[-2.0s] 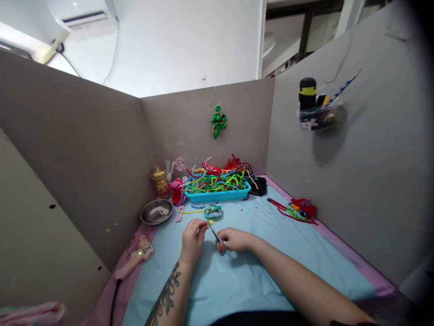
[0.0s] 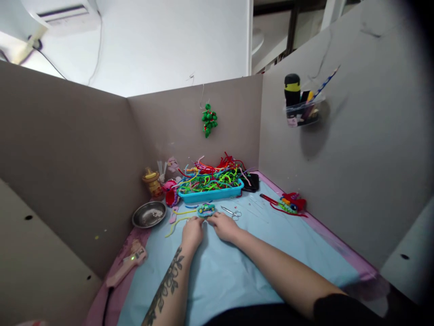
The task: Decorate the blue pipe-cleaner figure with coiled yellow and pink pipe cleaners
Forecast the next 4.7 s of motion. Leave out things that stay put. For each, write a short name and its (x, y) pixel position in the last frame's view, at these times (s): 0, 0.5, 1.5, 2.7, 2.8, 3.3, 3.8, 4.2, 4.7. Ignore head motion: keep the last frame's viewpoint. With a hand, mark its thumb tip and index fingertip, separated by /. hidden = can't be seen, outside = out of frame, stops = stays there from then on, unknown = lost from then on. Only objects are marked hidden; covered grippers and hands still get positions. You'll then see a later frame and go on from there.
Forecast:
left hand: (199, 224)/(205, 222) (206, 225)/(209, 218) (210, 226)/(211, 227) (211, 224)/(209, 217) (210, 223)/(209, 218) (210, 224)/(214, 227) (209, 222)/(212, 224) stops

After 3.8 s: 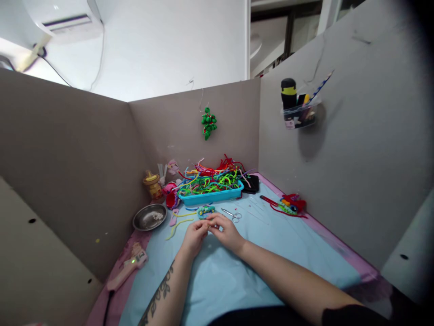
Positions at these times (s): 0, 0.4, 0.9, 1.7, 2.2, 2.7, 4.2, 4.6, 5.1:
left hand: (209, 224)/(213, 226) (208, 221)/(212, 224) (208, 223)/(211, 226) (205, 221)/(208, 221) (205, 221)/(207, 222) (209, 225)/(208, 236) (211, 227)/(210, 231) (211, 227)/(208, 236) (211, 225)/(209, 235)

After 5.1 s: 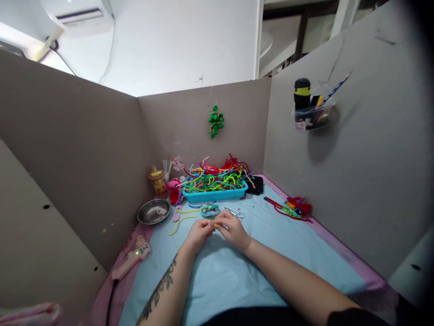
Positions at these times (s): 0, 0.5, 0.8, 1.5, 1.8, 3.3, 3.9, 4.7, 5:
left hand: (216, 223)/(213, 232) (215, 223)/(212, 232) (214, 223)/(212, 231) (218, 230)/(212, 235) (215, 224)/(211, 231) (212, 219)/(212, 227) (216, 223)/(213, 232) (215, 222)/(217, 219) (214, 222)/(217, 222)
right hand: (217, 225)/(212, 224) (215, 228)/(213, 222) (216, 226)/(213, 225) (216, 226)/(214, 228) (217, 226)/(211, 221) (218, 224)/(212, 215) (216, 224)/(213, 225) (216, 218)/(215, 223) (216, 219)/(216, 223)

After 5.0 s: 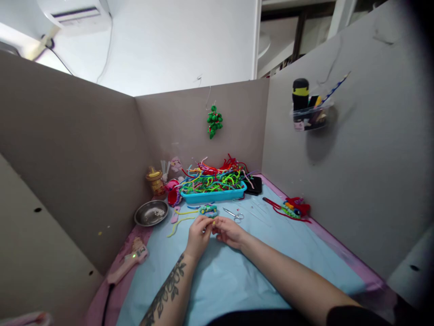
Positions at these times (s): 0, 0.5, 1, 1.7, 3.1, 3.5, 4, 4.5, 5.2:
small yellow pipe-cleaner coil: (213, 224) (213, 223) (209, 237) (209, 239) (212, 216) (209, 216) stops
pink hot glue gun: (132, 259) (132, 259) (133, 258) (149, 218) (183, 232) (187, 233) stops
left hand: (212, 223)/(216, 223) (202, 225)/(204, 222) (133, 262)/(128, 261) (158, 224)/(160, 223) (190, 242)/(192, 225) (193, 243)/(195, 228) stops
right hand: (214, 221)/(215, 224) (213, 226)/(213, 225) (210, 237)/(207, 233) (211, 238)/(207, 240) (214, 218)/(211, 212) (209, 217)/(208, 214) stops

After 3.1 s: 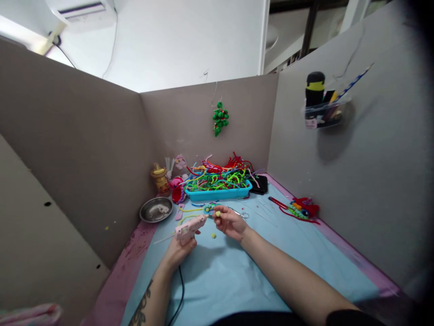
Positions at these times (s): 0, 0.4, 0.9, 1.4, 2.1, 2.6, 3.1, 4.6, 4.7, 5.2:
pink hot glue gun: (189, 229) (193, 230) (193, 229) (193, 229) (193, 229) (193, 229) (193, 229) (150, 246) stops
left hand: (196, 239)/(198, 222) (198, 240)/(201, 226) (199, 240)/(202, 225) (200, 240)/(203, 223) (199, 241)/(202, 223) (200, 241)/(202, 223) (200, 241)/(201, 221) (153, 253)/(150, 242) (152, 253)/(150, 243) (154, 250)/(150, 244)
right hand: (220, 216)/(216, 209) (215, 215)/(213, 212) (214, 217)/(215, 214) (215, 216)/(216, 214) (215, 217)/(216, 213) (213, 219)/(215, 214) (212, 220)/(214, 214) (211, 211)/(211, 212) (211, 211)/(211, 213) (218, 228)/(215, 229)

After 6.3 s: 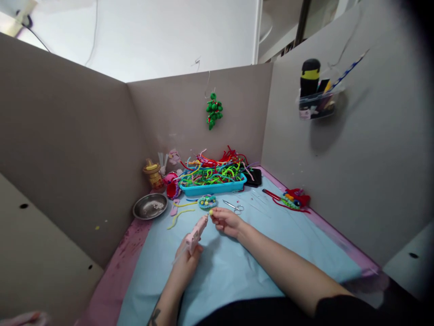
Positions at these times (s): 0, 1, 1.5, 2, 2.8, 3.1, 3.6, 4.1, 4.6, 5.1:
small yellow pipe-cleaner coil: (212, 212) (209, 215) (209, 215) (210, 214) (210, 213) (209, 214) (212, 208) (211, 202) (209, 204) (207, 204)
pink hot glue gun: (195, 235) (195, 234) (196, 234) (196, 234) (197, 234) (196, 234) (197, 234) (130, 247) (133, 252) (134, 252)
right hand: (212, 215)/(212, 213) (210, 216)/(210, 215) (210, 215)/(210, 215) (210, 216)/(211, 215) (211, 215)/(211, 214) (209, 216)/(210, 216) (213, 211)/(213, 210) (213, 202)/(212, 203) (211, 204)/(210, 205) (207, 204)/(206, 206)

